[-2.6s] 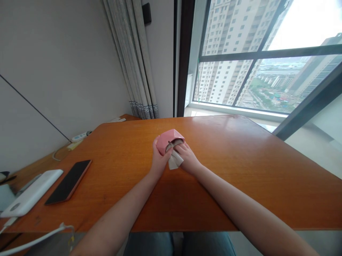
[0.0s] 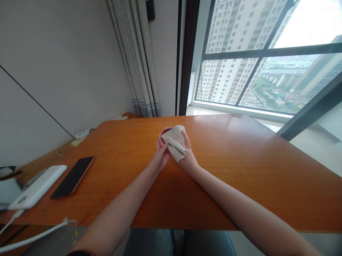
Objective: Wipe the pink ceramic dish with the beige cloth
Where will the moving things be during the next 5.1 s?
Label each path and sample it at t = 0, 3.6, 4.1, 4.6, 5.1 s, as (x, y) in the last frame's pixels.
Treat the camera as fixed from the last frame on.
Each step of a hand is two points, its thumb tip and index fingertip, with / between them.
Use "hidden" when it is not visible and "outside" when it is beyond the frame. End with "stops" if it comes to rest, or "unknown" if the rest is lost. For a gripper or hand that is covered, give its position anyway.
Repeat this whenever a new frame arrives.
pink ceramic dish: (168, 137) (178, 143) (172, 143) (179, 150) (170, 140)
beige cloth: (175, 142) (194, 137) (188, 133) (186, 136) (184, 139)
left hand: (169, 141)/(164, 132) (168, 140)/(169, 138) (162, 138)/(170, 134) (172, 144)/(178, 142) (167, 141)/(170, 134)
right hand: (174, 152)/(172, 140) (187, 139)/(183, 135) (186, 139)/(181, 134) unknown

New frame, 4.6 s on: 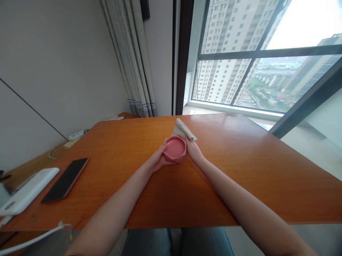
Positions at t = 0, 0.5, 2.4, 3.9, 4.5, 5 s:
pink ceramic dish: (175, 149) (166, 139) (165, 145) (170, 148) (162, 140) (215, 133)
beige cloth: (182, 135) (179, 138) hidden (181, 137) (171, 160) (168, 156)
left hand: (168, 143)/(174, 142) (163, 140)/(166, 134) (160, 142)/(161, 141) (163, 141)/(166, 142) (154, 138)/(158, 137) (176, 157)/(176, 154)

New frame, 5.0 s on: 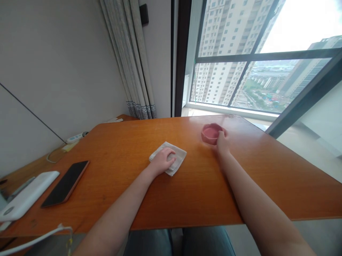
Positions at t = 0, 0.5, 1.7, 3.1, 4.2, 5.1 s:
pink ceramic dish: (213, 134) (221, 137) stops
beige cloth: (169, 157) (169, 157) (166, 150) (171, 152) (169, 151) (171, 154)
left hand: (177, 158)/(177, 155) (175, 163)/(179, 156) (148, 141)/(146, 137) (164, 151)/(162, 144) (173, 157)/(174, 143) (169, 151)/(168, 143)
right hand: (219, 132)/(217, 128) (230, 134)/(226, 133) (177, 152)/(177, 149) (173, 151)/(175, 143) (179, 150)/(175, 148) (181, 144)/(177, 142)

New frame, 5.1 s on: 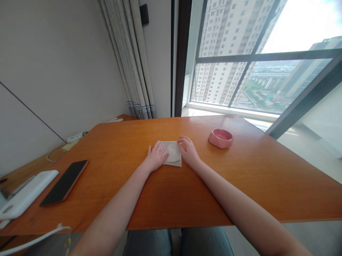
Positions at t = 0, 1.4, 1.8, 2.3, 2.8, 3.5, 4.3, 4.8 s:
pink ceramic dish: (221, 139) (221, 139) (221, 139) (221, 139) (221, 137) (163, 143) (111, 147) (112, 147)
beige cloth: (170, 154) hidden (248, 168) stops
left hand: (169, 150)/(167, 143) (170, 157)/(168, 149) (169, 157)/(167, 148) (169, 157)/(167, 148) (170, 157)/(167, 148) (165, 153)/(164, 151) (119, 151)/(116, 147) (121, 150)/(116, 145)

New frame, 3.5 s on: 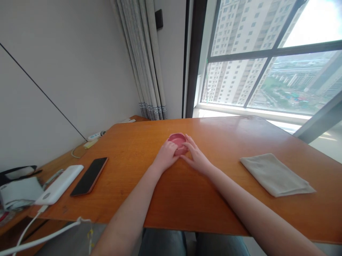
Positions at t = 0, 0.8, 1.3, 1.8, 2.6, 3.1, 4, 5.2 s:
pink ceramic dish: (178, 144) (127, 146) (128, 146) (127, 146) (127, 146) (127, 146) (127, 146) (186, 150)
beige cloth: (275, 175) (275, 175) (275, 175) (197, 174) (114, 174) stops
left hand: (180, 154)/(178, 152) (134, 150)/(131, 146) (135, 149)/(131, 144) (189, 168)/(192, 162) (113, 180)/(122, 176) (184, 151)/(186, 146) (179, 147)/(181, 144) (189, 163)/(189, 162)
right hand: (181, 155)/(180, 147) (183, 156)/(183, 152) (203, 153)/(206, 142) unknown

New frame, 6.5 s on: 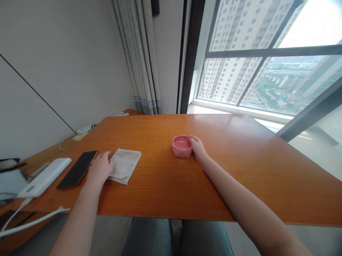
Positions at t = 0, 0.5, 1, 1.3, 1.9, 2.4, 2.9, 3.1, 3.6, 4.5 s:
pink ceramic dish: (182, 146) (182, 146) (182, 146) (176, 146) (171, 136) stops
beige cloth: hidden (153, 141) (198, 129) (185, 145) (179, 142) (182, 147) (183, 149) (180, 148) stops
right hand: (189, 139)/(185, 136) (191, 130)/(184, 128) (203, 125)/(199, 122) (188, 152)/(182, 147) (178, 150)/(177, 151) stops

